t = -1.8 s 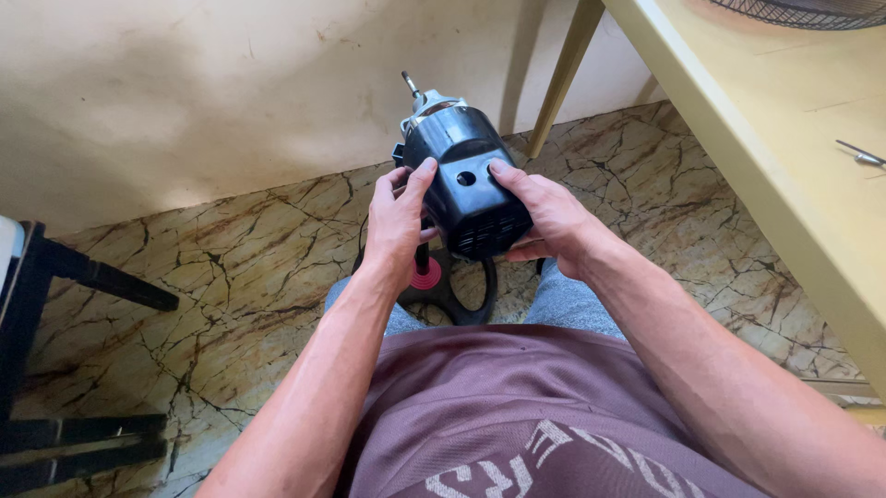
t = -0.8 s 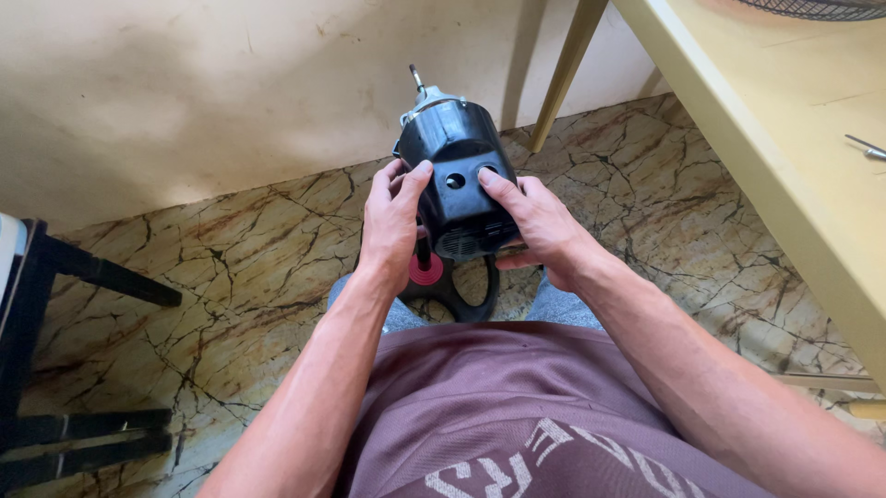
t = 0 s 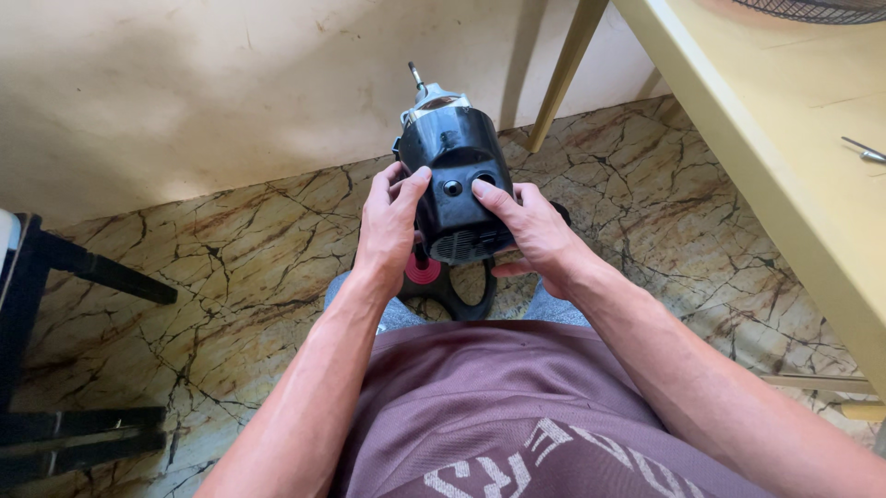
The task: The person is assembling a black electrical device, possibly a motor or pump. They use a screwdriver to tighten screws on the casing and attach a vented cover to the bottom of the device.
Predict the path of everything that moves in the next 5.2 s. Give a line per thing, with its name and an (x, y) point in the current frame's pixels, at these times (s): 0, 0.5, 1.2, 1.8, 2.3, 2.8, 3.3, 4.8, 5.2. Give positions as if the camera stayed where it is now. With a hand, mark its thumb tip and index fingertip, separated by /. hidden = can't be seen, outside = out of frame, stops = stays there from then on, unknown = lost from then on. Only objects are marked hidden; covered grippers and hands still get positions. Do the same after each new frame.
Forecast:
left hand: (421, 172)/(403, 163) (449, 196)/(416, 153) (453, 202)/(406, 164) (448, 204)/(413, 175) (454, 208)/(415, 176) (453, 207)/(414, 176) (458, 209)/(416, 176) (464, 214)/(414, 175) (467, 213)/(412, 175)
right hand: (482, 185)/(479, 199) (480, 185)/(481, 194) (481, 184)/(499, 204) (475, 197)/(479, 221) (488, 193)/(494, 206) (475, 207)/(483, 230) (463, 204)/(472, 193) (494, 188)/(495, 153) (488, 194)/(498, 144)

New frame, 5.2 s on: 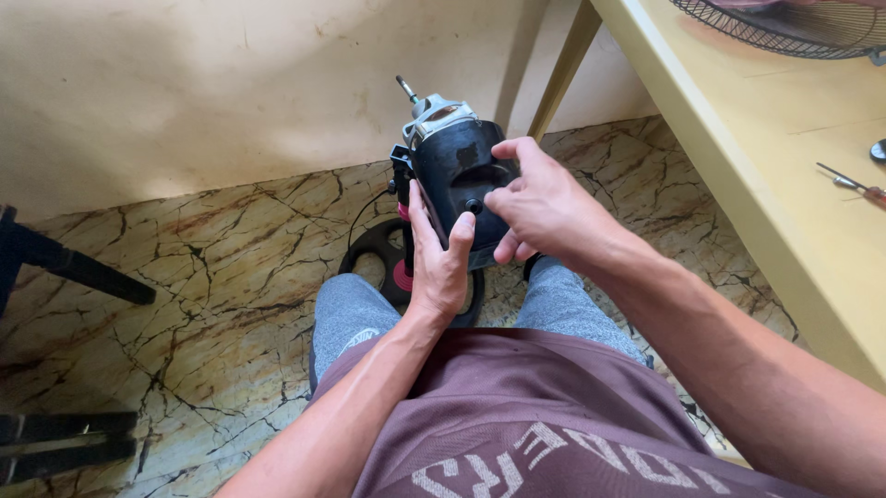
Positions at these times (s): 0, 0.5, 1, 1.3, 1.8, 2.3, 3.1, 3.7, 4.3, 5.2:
right hand: (493, 199)/(503, 152) (478, 207)/(499, 151) (476, 215)/(502, 144) (463, 213)/(501, 140) (472, 216)/(490, 143) (484, 212)/(488, 146) (480, 197)/(486, 146) (476, 196)/(481, 195) (475, 212)/(489, 208) (570, 180)/(577, 181)

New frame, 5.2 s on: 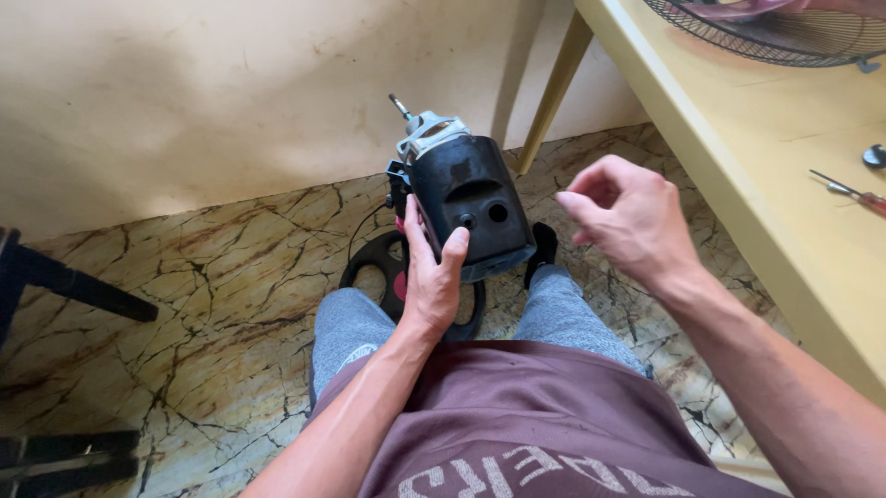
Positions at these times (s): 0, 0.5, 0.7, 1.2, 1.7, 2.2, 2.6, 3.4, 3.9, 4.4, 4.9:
small red-handled screwdriver: (857, 195) (857, 195) (857, 195) (857, 195) (856, 197) (868, 160) (611, 248) (534, 223) (537, 205) (531, 210) (523, 210)
left hand: (462, 231)/(412, 191) (457, 219)/(402, 198) (453, 218)/(395, 196) (475, 211)/(403, 167) (461, 214)/(396, 194) (468, 220)/(416, 198) (468, 221)/(418, 199) (478, 226)/(414, 202) (467, 234)/(427, 196) (470, 237)/(410, 203) (467, 234)/(408, 200)
right hand: (565, 195)/(573, 195) (703, 200)/(701, 195) (755, 186)/(758, 175) (784, 193)/(796, 175) (804, 189)/(801, 190) (808, 152)/(809, 153) (534, 230)/(520, 229) (503, 217)/(499, 217) (506, 202)/(501, 204) (505, 213)/(497, 212) (501, 217)/(489, 217)

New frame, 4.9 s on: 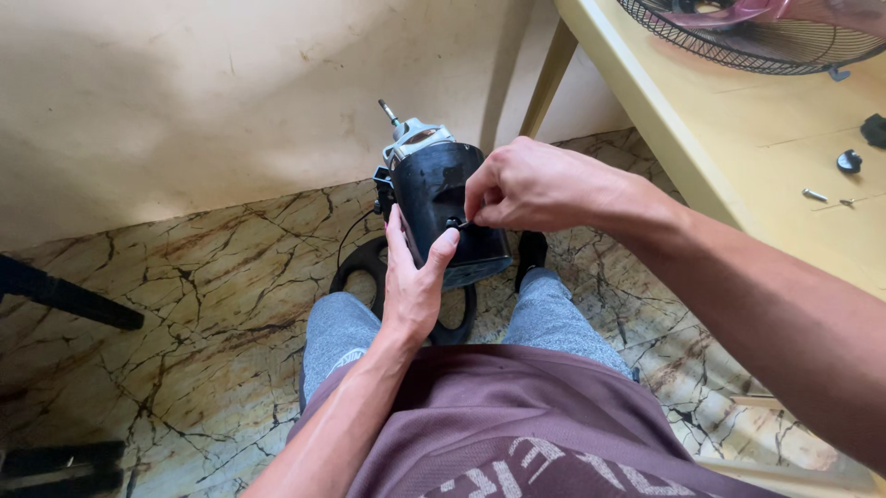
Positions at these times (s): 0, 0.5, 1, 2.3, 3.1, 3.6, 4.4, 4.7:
small red-handled screwdriver: (501, 208) (496, 204) (514, 192) hidden hidden hidden (500, 245) (486, 251)
left hand: (453, 234)/(396, 201) (446, 231)/(390, 206) (431, 225)/(381, 207) (401, 238)/(400, 216) (432, 219)/(394, 184) (433, 237)/(391, 188) (441, 239)/(391, 191) (446, 243)/(391, 192)
right hand: (486, 217)/(474, 217) (478, 211)/(478, 212) (493, 181)/(489, 188) (457, 234)/(481, 234) (467, 235)/(467, 227) (468, 235)/(471, 226) (459, 234)/(471, 241) (450, 247)/(467, 253)

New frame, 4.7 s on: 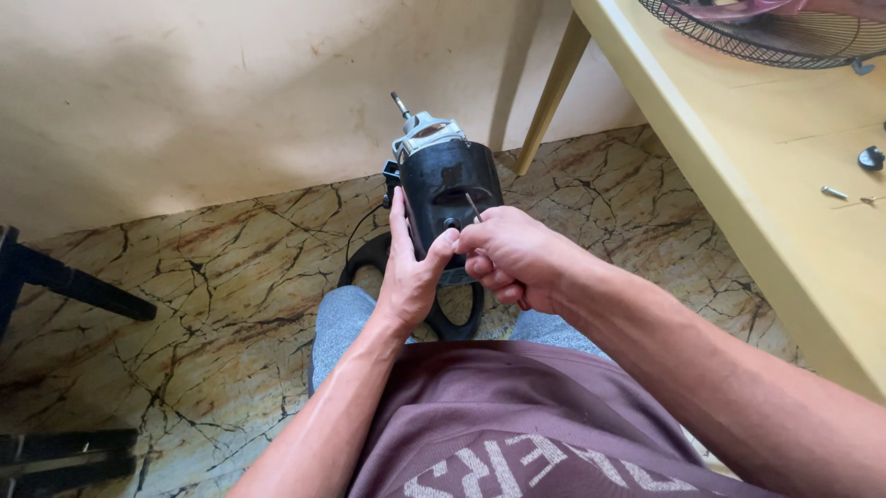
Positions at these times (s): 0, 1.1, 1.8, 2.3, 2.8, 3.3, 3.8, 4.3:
black plastic fan motor housing: (450, 206) (448, 206) (451, 199) (447, 187) (444, 186) (444, 189) (446, 188) (451, 181)
small red-handled screwdriver: (496, 243) (506, 248) (534, 267) (530, 265) (529, 262) (529, 259) (524, 249) (529, 249)
left hand: (455, 236)/(399, 185) (448, 231)/(399, 192) (420, 205)/(399, 195) (412, 176)/(409, 174) (419, 175)/(420, 178) (427, 180)/(409, 181) (424, 168)/(378, 157) (436, 147)/(388, 140)
right hand: (459, 240)/(476, 245) (460, 241)/(471, 247) (495, 206)/(496, 231) (486, 187)/(487, 220) (483, 188)/(488, 216) (487, 190)/(486, 217) (488, 185)/(482, 218) (488, 166)/(483, 212)

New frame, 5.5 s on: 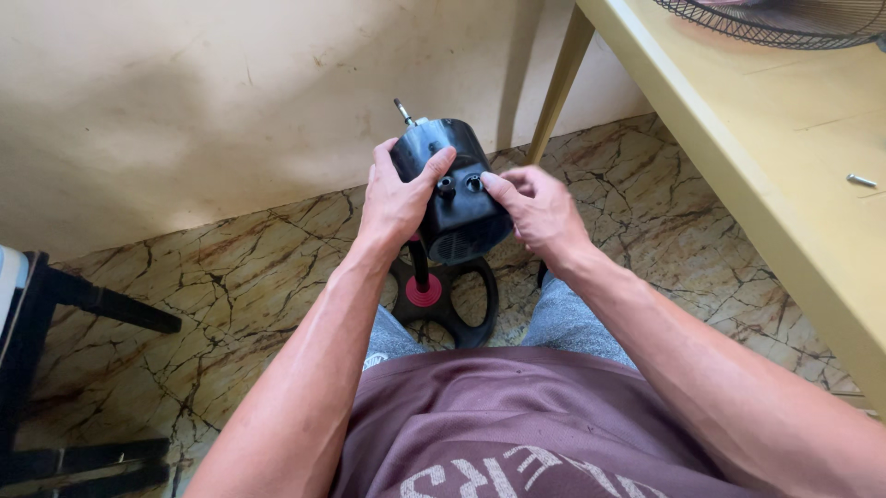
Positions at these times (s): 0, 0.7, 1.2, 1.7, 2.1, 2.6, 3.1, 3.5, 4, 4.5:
small red-handled screwdriver: hidden (515, 188) (504, 176) (507, 177) (510, 176) (515, 178) (512, 173) (512, 171) (528, 182) (541, 204)
left hand: (450, 154)/(392, 139) (443, 155)/(396, 145) (447, 157)/(405, 142) stops
right hand: (486, 178)/(497, 184) (475, 189)/(477, 182) (469, 178)/(472, 173) (471, 181)/(474, 177) (475, 177)/(478, 173) (481, 182)/(483, 169) (482, 182)/(485, 175) (480, 179)/(482, 173) (494, 174)/(492, 162) (502, 188)/(507, 178)

